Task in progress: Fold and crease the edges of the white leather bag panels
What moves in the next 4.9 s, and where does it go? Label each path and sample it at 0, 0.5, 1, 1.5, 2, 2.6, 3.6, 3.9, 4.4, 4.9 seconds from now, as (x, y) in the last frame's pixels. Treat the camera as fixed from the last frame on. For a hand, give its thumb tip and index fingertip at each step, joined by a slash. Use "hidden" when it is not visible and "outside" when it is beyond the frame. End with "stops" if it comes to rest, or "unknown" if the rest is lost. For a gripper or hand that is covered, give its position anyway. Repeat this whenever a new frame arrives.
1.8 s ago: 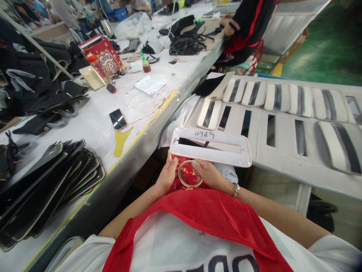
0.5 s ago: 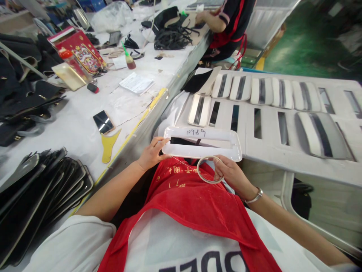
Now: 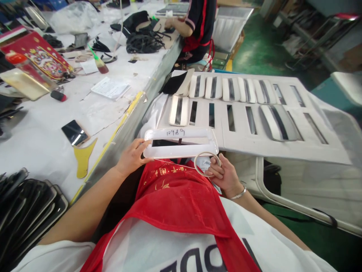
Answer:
thin roll of tape: (207, 164) (217, 160) (218, 161) (217, 163) (220, 159) (227, 155) hidden hidden hidden hidden
left hand: (153, 157)/(150, 141) (163, 158)/(162, 140) (163, 160)/(162, 141) (157, 164)/(158, 142) (157, 161)/(156, 140) (174, 159)/(177, 151) (179, 158)/(182, 155) stops
right hand: (219, 154)/(214, 164) (230, 155)/(225, 162) (229, 156)/(225, 159) (224, 157)/(221, 151) (228, 156)/(228, 149) (234, 153)/(235, 147) (191, 166)/(187, 161) (184, 162)/(186, 164) (185, 163)/(188, 170) unknown

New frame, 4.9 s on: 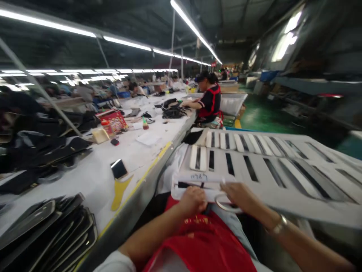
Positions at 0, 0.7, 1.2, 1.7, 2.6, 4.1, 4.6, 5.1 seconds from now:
thin roll of tape: hidden (202, 190) (197, 174) (197, 176) (186, 172) hidden hidden hidden
left hand: (205, 206)/(205, 201) (199, 185)/(193, 171) (190, 179)/(181, 166) (189, 179)/(182, 166) (183, 171)/(173, 162) unknown

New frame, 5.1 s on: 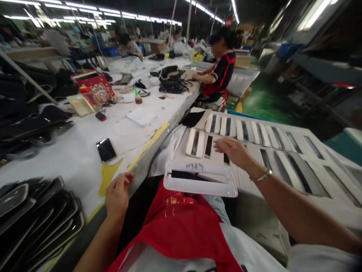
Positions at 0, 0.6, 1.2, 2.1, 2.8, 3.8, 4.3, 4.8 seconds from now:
white slotted plastic template marked 10989: (200, 177) (197, 182) (196, 185) (198, 180) (200, 180) (198, 183) (197, 178) (195, 179)
left hand: (124, 178)/(130, 184) (164, 168)/(174, 168) (167, 165)/(174, 167) (165, 163)/(167, 165) (158, 166)/(171, 165) (204, 183)/(203, 165) (179, 166)/(181, 159) (166, 164)/(172, 169)
right hand: (217, 146)/(212, 148) (238, 178)/(225, 178) (233, 172)/(221, 177) (226, 182)/(232, 172) (174, 194)/(177, 172) (210, 181)/(207, 165) (202, 172)/(197, 161) (169, 170)/(167, 160)

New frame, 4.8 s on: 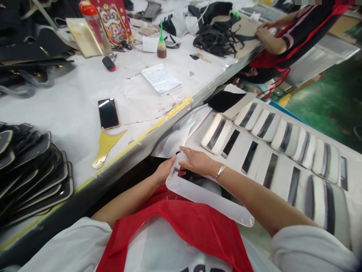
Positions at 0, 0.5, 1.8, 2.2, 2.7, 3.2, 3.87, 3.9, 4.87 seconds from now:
white slotted plastic template marked 10989: (208, 185) (203, 189) (213, 194) (216, 191) (212, 192) (219, 192) (216, 189) stops
left hand: (178, 155)/(182, 162) (176, 157)/(183, 164) (226, 219)/(236, 198) (231, 204)/(233, 178) (250, 199)/(244, 181) (243, 203)/(241, 182) (206, 161)/(202, 166) (206, 162)/(203, 167) (184, 151)/(185, 153)
right hand: (179, 163)/(179, 148) (175, 175)/(178, 154) (236, 204)/(253, 191) (265, 185)/(256, 178) (257, 191)/(248, 189) (258, 189)/(250, 192) (230, 173)/(222, 175) (227, 172)/(220, 174) (250, 173)/(236, 176)

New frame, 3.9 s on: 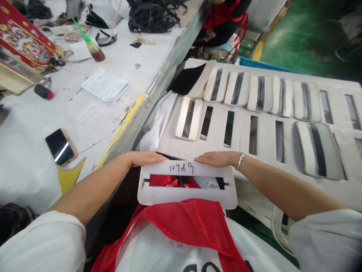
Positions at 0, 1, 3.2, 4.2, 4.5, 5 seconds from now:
white slotted plastic template marked 10989: (187, 182) (187, 181) (179, 187) (183, 190) (182, 185) (182, 188)
left hand: (166, 161)/(170, 165) (142, 158)/(151, 156) unknown
right hand: (193, 161)/(193, 164) (217, 153)/(210, 158) (237, 220)/(232, 195) (206, 210)/(232, 191) (200, 209)/(225, 181) (236, 192)/(236, 174)

